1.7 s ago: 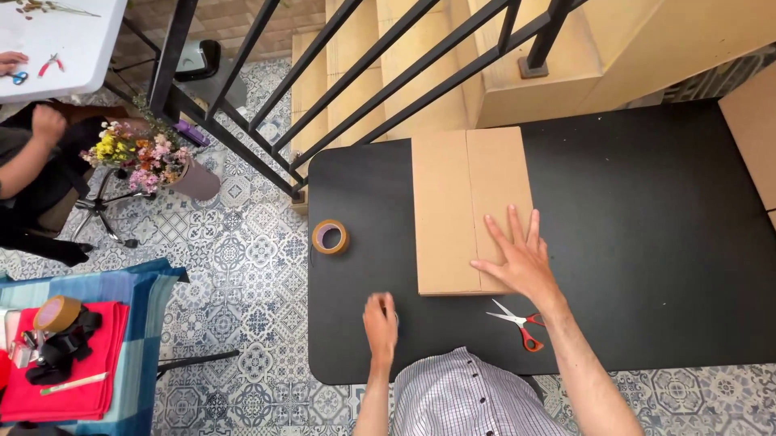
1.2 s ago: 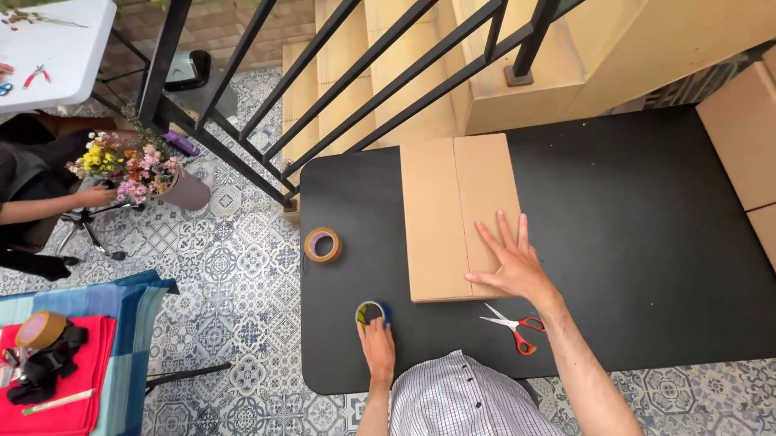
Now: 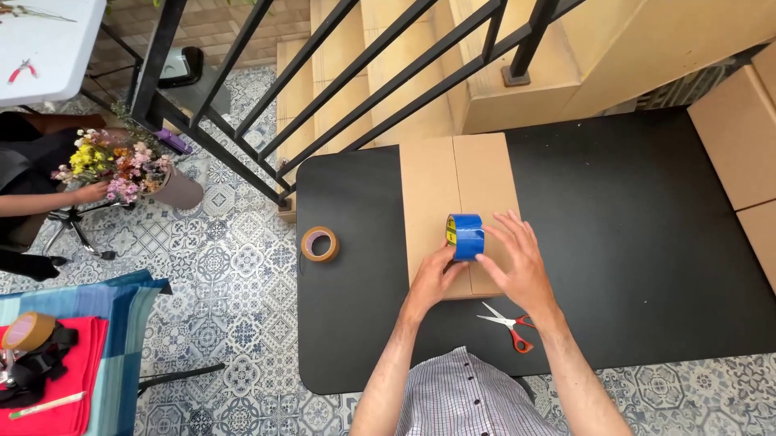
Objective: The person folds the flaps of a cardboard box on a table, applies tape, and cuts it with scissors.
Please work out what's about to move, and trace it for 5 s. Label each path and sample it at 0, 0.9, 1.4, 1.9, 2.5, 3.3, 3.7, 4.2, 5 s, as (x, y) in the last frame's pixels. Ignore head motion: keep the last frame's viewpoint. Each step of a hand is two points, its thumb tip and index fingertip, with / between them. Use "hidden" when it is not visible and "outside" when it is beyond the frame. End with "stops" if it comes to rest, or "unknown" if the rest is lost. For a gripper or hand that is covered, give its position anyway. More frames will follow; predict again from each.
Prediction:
right hand: (476, 259)/(482, 226) (476, 255)/(481, 246) (468, 258)/(468, 248) (470, 258)/(471, 254) (470, 260)/(467, 252) (472, 260)/(470, 253) (472, 262)/(469, 253) (475, 262)/(472, 258) (480, 260)/(480, 256)

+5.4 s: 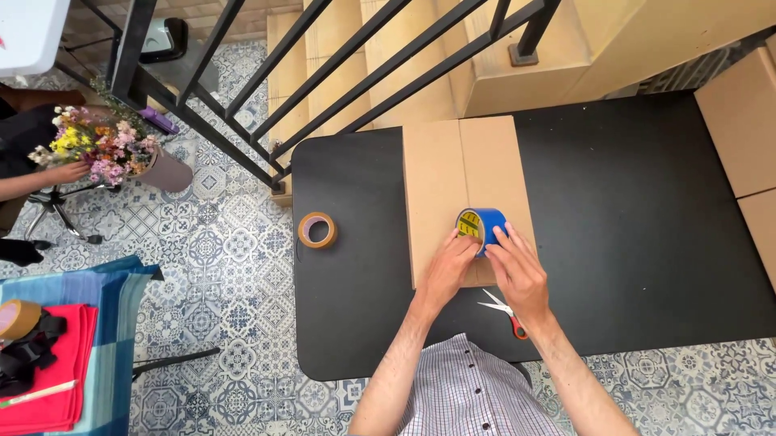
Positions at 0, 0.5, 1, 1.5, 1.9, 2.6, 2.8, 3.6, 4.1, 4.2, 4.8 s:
right hand: (486, 251)/(484, 247) (482, 251)/(481, 249) (485, 253)/(499, 237) (492, 252)/(496, 242) (493, 256)/(500, 248) (496, 252)/(498, 243) (495, 254)/(496, 249) (487, 250)/(491, 248) (501, 252)/(504, 245) (501, 251)/(503, 245) (508, 252)/(508, 254)

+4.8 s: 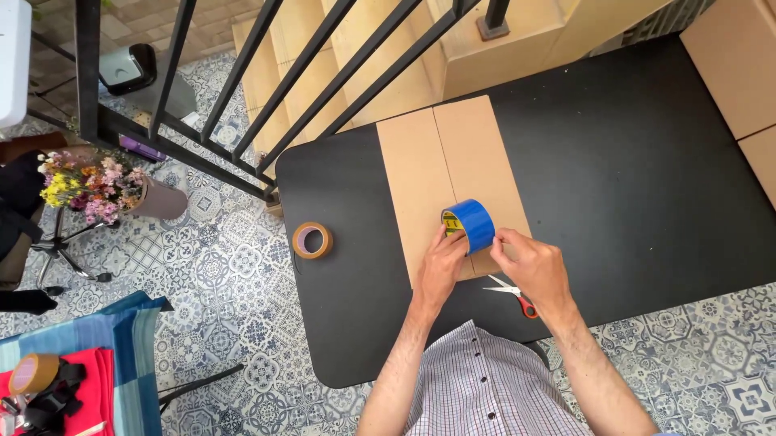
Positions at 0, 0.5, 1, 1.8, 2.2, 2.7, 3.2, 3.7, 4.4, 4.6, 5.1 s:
right hand: (499, 241)/(499, 242) (495, 244)/(496, 239) (490, 245)/(491, 237) (490, 246)/(492, 237) (493, 245)/(494, 235) (498, 242)/(496, 242) (496, 243)/(495, 246) (479, 243)/(485, 242) (484, 251)/(482, 247) (478, 254)/(476, 251) (474, 233)/(471, 216)

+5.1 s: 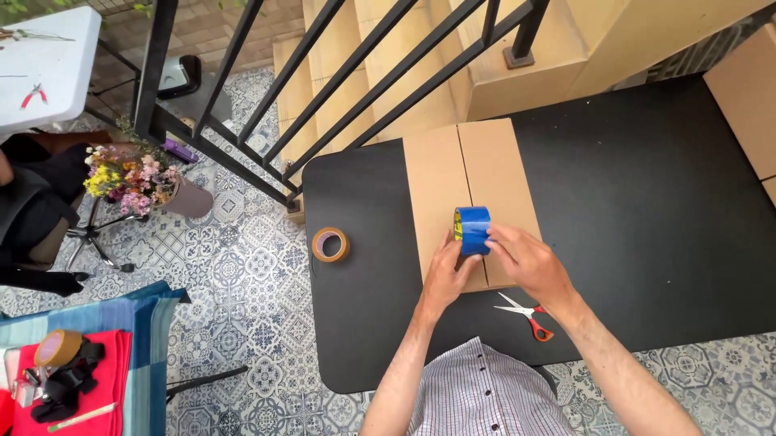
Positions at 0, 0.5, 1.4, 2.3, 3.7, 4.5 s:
blue tape roll: (472, 230) (475, 232) (481, 227) (482, 206) (466, 157) (472, 204)
left hand: (482, 255)/(480, 246) (495, 270)/(485, 246) (488, 250)/(473, 260) (487, 221)/(475, 237) (474, 166)/(494, 190) (470, 184)/(496, 206)
right hand: (489, 243)/(487, 226) (495, 244)/(493, 238) (513, 263)/(503, 269) (509, 229)/(506, 233) (470, 85)/(477, 80) (451, 110)/(452, 104)

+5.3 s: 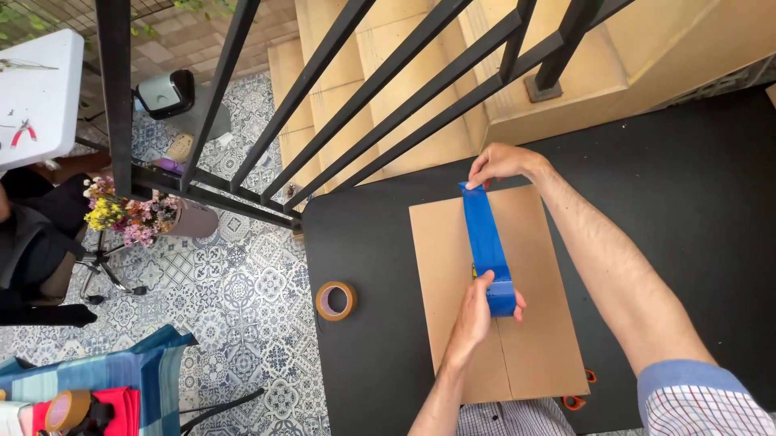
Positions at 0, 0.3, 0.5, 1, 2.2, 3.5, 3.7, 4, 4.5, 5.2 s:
blue tape roll: (495, 292) (495, 292) (495, 291) (497, 293) (496, 295) (496, 324) (498, 323) (512, 356) (524, 390) (526, 428)
left hand: (488, 274)/(523, 306) (489, 274)/(521, 307) (489, 274)/(521, 308) (492, 276)/(524, 311) (492, 277)/(524, 310) (509, 400)/(513, 362) (509, 393)/(514, 357) (512, 388)/(505, 356) (503, 383)/(508, 352) (498, 367)/(502, 337)
right hand: (469, 187)/(471, 183) (463, 185)/(467, 181) (464, 185)/(469, 182) (463, 184)/(468, 182) (503, 164)/(496, 193) (493, 341)/(486, 337) (490, 349)/(491, 322) (507, 355)/(499, 348) (513, 401)/(509, 392) outside/(520, 433)

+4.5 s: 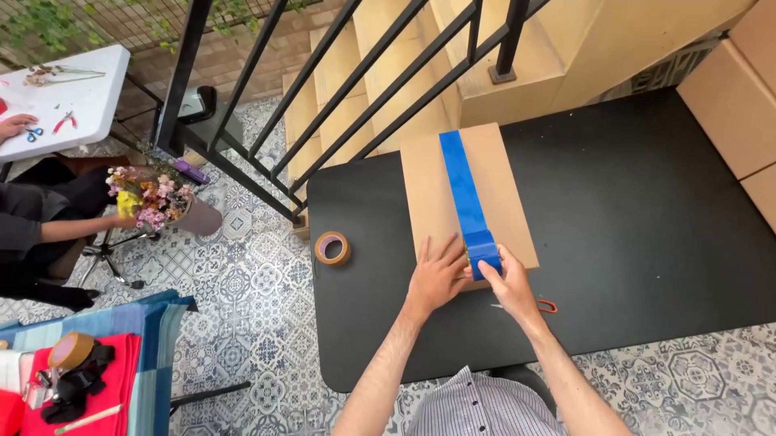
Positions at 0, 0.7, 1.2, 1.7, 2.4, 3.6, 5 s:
blue tape roll: (484, 257) (488, 295) (493, 307) (494, 306) (486, 306) (479, 299) (486, 305)
red-handled scissors: (524, 308) (524, 308) (524, 308) (524, 308) (524, 308) (519, 317) (534, 286)
left hand: (472, 280)/(476, 252) (470, 273)/(473, 247) (471, 271)/(475, 242) (476, 267)/(471, 228) (492, 262)/(451, 215) (471, 303)/(463, 297) (486, 299)/(496, 307)
right hand: (475, 261)/(473, 258) (488, 300)/(483, 298) (489, 316)/(490, 314) (490, 315)/(490, 312) (483, 316)/(484, 315) (527, 336)/(536, 309) (549, 300)/(560, 297)

